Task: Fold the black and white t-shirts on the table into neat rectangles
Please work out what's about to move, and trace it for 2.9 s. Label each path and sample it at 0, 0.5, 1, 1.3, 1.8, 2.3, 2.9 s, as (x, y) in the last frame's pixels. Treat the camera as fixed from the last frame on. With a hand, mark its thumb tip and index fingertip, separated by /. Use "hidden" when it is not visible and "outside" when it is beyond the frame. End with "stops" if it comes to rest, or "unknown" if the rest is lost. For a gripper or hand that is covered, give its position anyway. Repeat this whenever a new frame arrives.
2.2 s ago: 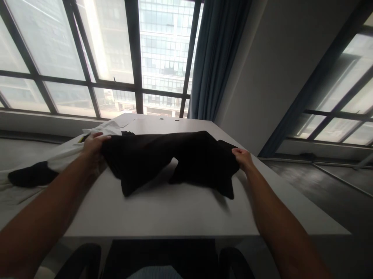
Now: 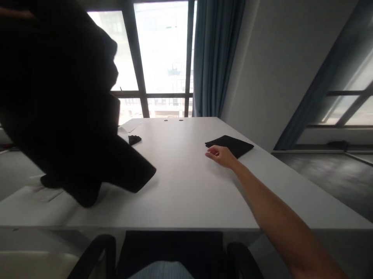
black trousers: hidden (105, 133) (97, 150) (77, 164) stops
black Nike t-shirt: (230, 146) (230, 146) (229, 144) (204, 148) (166, 162) (174, 173) (163, 163)
right hand: (205, 154)/(208, 154) (210, 155)/(212, 157) (232, 154)/(233, 153) (210, 155)/(214, 161) (194, 154)/(196, 159) (196, 154)/(195, 152) (192, 156)/(199, 165)

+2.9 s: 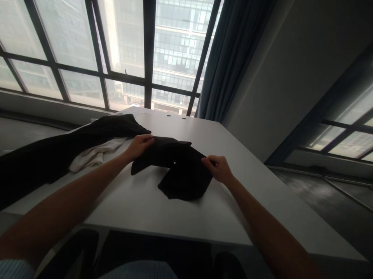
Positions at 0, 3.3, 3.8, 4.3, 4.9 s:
black Nike t-shirt: (178, 164) (63, 146) (89, 131) (112, 118) (184, 158)
right hand: (200, 159)/(204, 169) (201, 171)/(199, 169) (202, 172)/(199, 169) (202, 172)/(200, 169) (203, 168)/(199, 159)

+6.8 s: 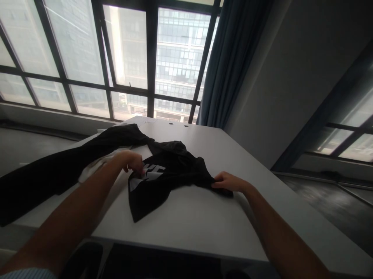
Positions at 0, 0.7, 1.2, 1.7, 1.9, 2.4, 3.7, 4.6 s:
black trousers: (71, 161) (71, 161) (71, 161) (71, 161) (71, 161) (71, 161) (71, 161) (107, 139)
black Nike t-shirt: (174, 172) (177, 181) (181, 194) (177, 196) (178, 194) (185, 192) (184, 187) (190, 184)
right hand: (213, 184)/(217, 189) (196, 169)/(195, 166) (212, 175)/(218, 177) (212, 168)/(210, 168) (220, 153)/(219, 157) (208, 160)/(208, 155) (229, 161)/(232, 158) (232, 160)/(233, 157)

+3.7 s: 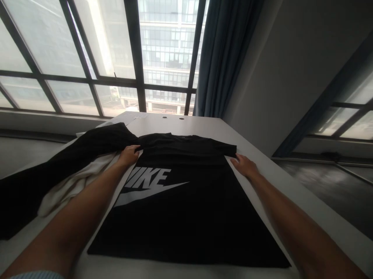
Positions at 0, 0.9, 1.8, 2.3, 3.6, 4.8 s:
black trousers: (58, 163) (79, 150) (60, 164) stops
black Nike t-shirt: (184, 190) (190, 186) (189, 197) (187, 196) (186, 197) (182, 175)
left hand: (140, 152)/(140, 147) (130, 147)/(129, 142) (147, 155)/(141, 157) (140, 149)/(135, 149) (137, 148)/(135, 141) (147, 171)/(146, 164)
right hand: (232, 159)/(235, 154) (235, 156)/(236, 152) (227, 168)/(227, 167) (232, 157)/(231, 155) (233, 157)/(232, 153) (227, 169)/(225, 165)

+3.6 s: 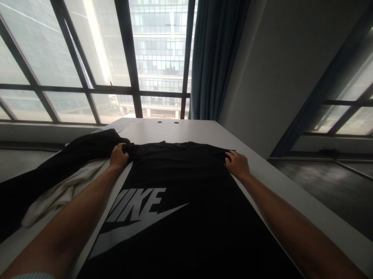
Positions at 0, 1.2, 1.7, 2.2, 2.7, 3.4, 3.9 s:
black Nike t-shirt: (181, 201) (176, 179) (176, 181) (174, 180) (173, 178) (173, 183) (174, 185)
left hand: (128, 152)/(127, 145) (138, 176)/(138, 168) (136, 178)/(138, 169) (139, 182)/(142, 169) (133, 179)/(134, 164) (139, 183)/(141, 170) (159, 197)/(165, 180)
right hand: (225, 159)/(224, 154) (218, 170)/(217, 166) (222, 173)/(227, 174) (216, 174)/(213, 164) (210, 177)/(211, 167) (208, 184)/(208, 169) (193, 188)/(189, 174)

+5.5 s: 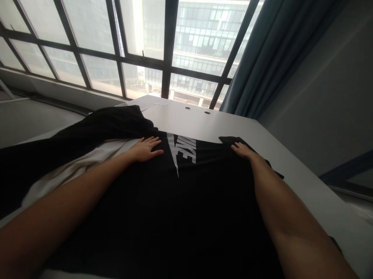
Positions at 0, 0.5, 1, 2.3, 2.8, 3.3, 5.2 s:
black Nike t-shirt: (185, 192) (183, 193) (188, 193) (197, 191) (201, 199) (200, 180) (200, 179)
right hand: (231, 145)/(234, 144) (224, 140)/(227, 139) (235, 166)/(234, 157) (341, 258)/(305, 218) (344, 268)/(319, 249) (311, 225)/(311, 229) (318, 222)/(324, 235)

